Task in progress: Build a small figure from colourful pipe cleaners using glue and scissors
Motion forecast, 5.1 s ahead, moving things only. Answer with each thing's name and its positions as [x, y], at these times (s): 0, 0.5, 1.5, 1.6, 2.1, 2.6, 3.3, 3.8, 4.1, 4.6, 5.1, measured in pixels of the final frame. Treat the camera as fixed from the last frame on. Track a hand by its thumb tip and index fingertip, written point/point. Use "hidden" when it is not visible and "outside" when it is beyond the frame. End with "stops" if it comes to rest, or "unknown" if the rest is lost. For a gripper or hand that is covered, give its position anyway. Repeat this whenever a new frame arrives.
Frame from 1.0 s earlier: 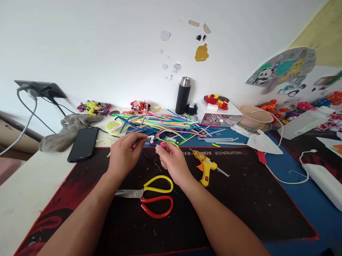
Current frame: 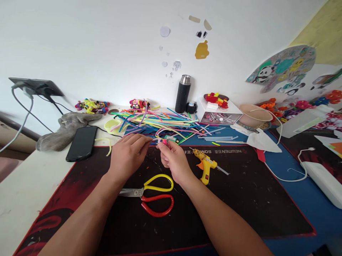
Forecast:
long lilac pipe cleaner: [153, 142] [151, 142] [142, 164] [141, 166] [141, 168] [144, 163] [144, 166] [149, 163] [151, 162] [148, 164] [150, 166]
left hand: [151, 141]/[153, 141] [153, 142]/[153, 138] [155, 147]/[151, 152] [156, 147]/[151, 152] [155, 146]/[151, 152] [154, 140]/[148, 147] [156, 143]/[150, 151] [157, 143]/[152, 150] [155, 142]/[152, 152] [157, 145]/[152, 155] [159, 148]/[154, 156]
right hand: [157, 141]/[162, 149] [157, 143]/[164, 150] [154, 148]/[162, 155] stops

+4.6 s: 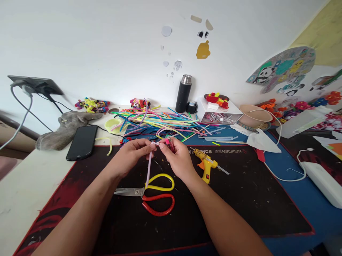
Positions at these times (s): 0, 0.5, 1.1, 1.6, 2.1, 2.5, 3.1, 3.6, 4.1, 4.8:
pink lighter: [168, 144] [168, 144] [168, 142] [166, 144] [166, 142] [150, 164] [142, 176] [148, 166] [156, 153] [160, 151]
long lilac pipe cleaner: [150, 164] [151, 165] [149, 163] [155, 162] [161, 157] [149, 151] [146, 154] [148, 156] [147, 162] [156, 166]
left hand: [159, 145]/[153, 154] [160, 147]/[155, 155] [159, 144]/[154, 154] [158, 147]/[154, 151] [155, 143]/[149, 148] [152, 142]/[149, 146] [152, 141]/[147, 144] [155, 141]/[148, 146] [153, 141]/[149, 147] [155, 146]/[152, 151]
right hand: [160, 143]/[160, 146] [159, 145]/[159, 147] [160, 141]/[161, 147] [158, 145]/[162, 151] [159, 142]/[162, 150] [137, 169]/[149, 171] [128, 188]/[150, 183] [132, 172]/[147, 174] [149, 151]/[161, 164] [154, 152]/[161, 163]

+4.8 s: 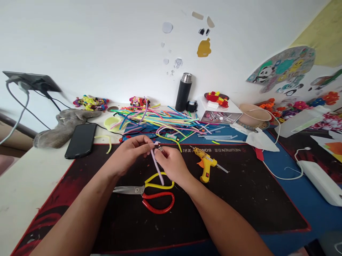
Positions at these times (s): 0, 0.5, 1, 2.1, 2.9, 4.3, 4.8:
pink lighter: [160, 149] [160, 149] [163, 142] [167, 141] [164, 143] [166, 141] [164, 144]
long lilac pipe cleaner: [157, 164] [156, 165] [156, 161] [147, 160] [156, 147] [156, 141] [151, 139]
left hand: [156, 144]/[152, 149] [156, 145]/[153, 149] [155, 142]/[149, 148] [159, 146]/[155, 152] [158, 144]/[156, 149] [155, 142]/[152, 146] [151, 138]/[148, 142]
right hand: [154, 150]/[161, 161] [153, 151]/[159, 161] [156, 143]/[159, 151] [158, 141]/[165, 149] [155, 143]/[162, 150] [157, 143]/[163, 148] [158, 143]/[163, 152]

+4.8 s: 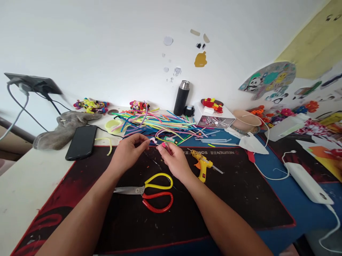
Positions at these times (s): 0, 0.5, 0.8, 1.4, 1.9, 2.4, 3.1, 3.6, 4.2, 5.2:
scissors with red and yellow handles: [146, 192] [146, 192] [146, 192] [146, 191] [150, 192] [169, 169] [154, 168] [156, 166] [157, 165] [160, 166]
pink lighter: [165, 146] [177, 149] [175, 150] [179, 154] stops
long lilac pipe cleaner: [152, 141] [152, 140] [152, 140] [151, 141] [126, 140] [133, 127] [142, 132] [142, 134] [144, 139] [148, 144]
left hand: [152, 140]/[149, 144] [151, 141]/[149, 145] [151, 141]/[149, 146] [151, 141]/[149, 145] [133, 128]/[131, 133] [134, 127]/[132, 131] [141, 133]/[139, 137] [143, 135]/[138, 139] [148, 140]/[143, 143] [148, 144]/[144, 147]
right hand: [158, 145]/[163, 153] [174, 151]/[178, 154] [172, 152]/[173, 151] [158, 199]/[155, 187] [162, 207]/[151, 191] [169, 175]/[159, 163] [146, 174]/[145, 168] [148, 168]/[146, 162] [147, 168]/[146, 162] [148, 163]/[154, 169]

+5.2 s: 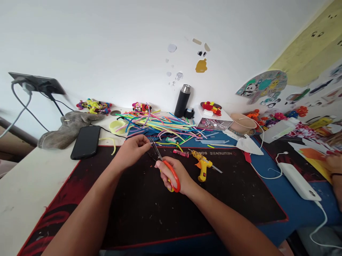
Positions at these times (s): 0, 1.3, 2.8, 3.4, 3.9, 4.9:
scissors with red and yellow handles: [164, 164] [154, 174] [141, 196] stops
small bent lilac pipe cleaner piece: hidden [150, 153] [160, 145] [161, 148] [161, 148] [161, 154]
left hand: [152, 144]/[148, 147] [142, 142]/[141, 145] [159, 145]/[157, 147] [165, 149]/[162, 153] [165, 145]/[159, 152] [168, 149]/[161, 156]
right hand: [153, 161]/[157, 168] [143, 180]/[151, 183] [164, 144]/[162, 147] [164, 146]/[163, 149] [162, 149]/[160, 152] [163, 150]/[164, 153]

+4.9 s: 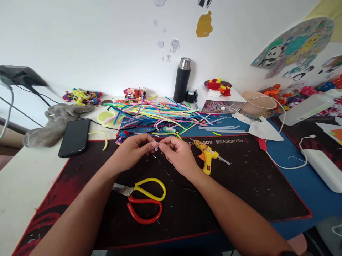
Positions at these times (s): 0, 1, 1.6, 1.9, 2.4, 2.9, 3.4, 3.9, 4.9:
pink lighter: [181, 144] [181, 144] [181, 144] [179, 143] [175, 141] [180, 161] [201, 151] [193, 141] [177, 150]
small bent lilac pipe cleaner piece: [157, 147] [156, 137] [144, 128] [146, 130] [148, 132] [148, 131] [151, 133] [165, 145] [165, 150]
left hand: [162, 142]/[156, 150] [158, 140]/[151, 146] [146, 131]/[142, 136] [148, 132]/[143, 137] [150, 132]/[145, 139] [152, 133]/[145, 139] [155, 135]/[147, 142] [165, 146]/[161, 150] [164, 149]/[162, 154]
right hand: [157, 143]/[160, 147] [159, 139]/[162, 145] [143, 192]/[144, 192] [173, 144]/[171, 144] [176, 142]/[179, 142] [180, 164]/[179, 166] [199, 144]/[198, 151] [190, 126]/[186, 136] [178, 150]/[179, 153]

